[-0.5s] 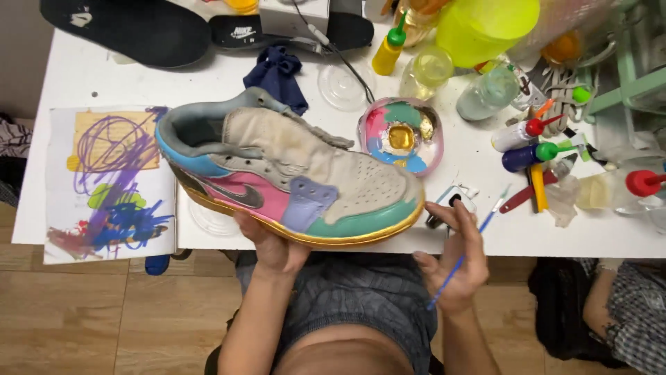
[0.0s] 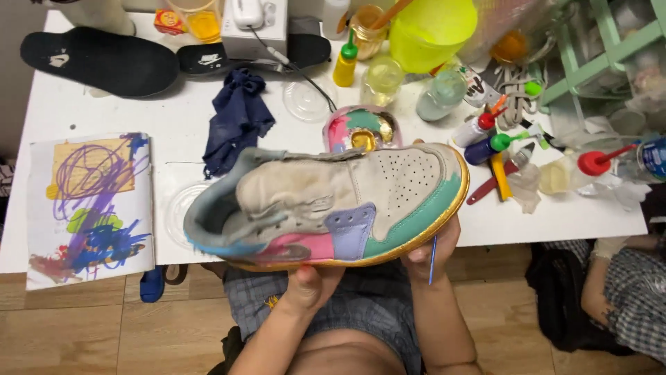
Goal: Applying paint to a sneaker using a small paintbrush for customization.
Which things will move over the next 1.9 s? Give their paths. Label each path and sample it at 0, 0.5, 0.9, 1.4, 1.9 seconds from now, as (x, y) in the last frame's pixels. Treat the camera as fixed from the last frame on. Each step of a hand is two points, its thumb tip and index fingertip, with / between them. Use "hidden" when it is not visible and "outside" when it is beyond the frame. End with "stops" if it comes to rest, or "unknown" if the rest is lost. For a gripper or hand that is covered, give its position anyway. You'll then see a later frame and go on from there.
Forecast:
multicolored painted sneaker: (328, 208) (343, 256) (395, 261) (333, 302) (307, 248)
small blue paintbrush: (434, 245) (419, 142) (419, 140) (359, 202) (443, 108)
left hand: (284, 269)/(331, 207) (330, 311)/(310, 310) (379, 260)/(372, 252) (294, 254)/(370, 233) (250, 214)/(321, 197)
right hand: (399, 250)/(440, 186) (440, 246)/(431, 164) (483, 235)/(419, 160) (394, 255)/(316, 196) (418, 100)/(415, 95)

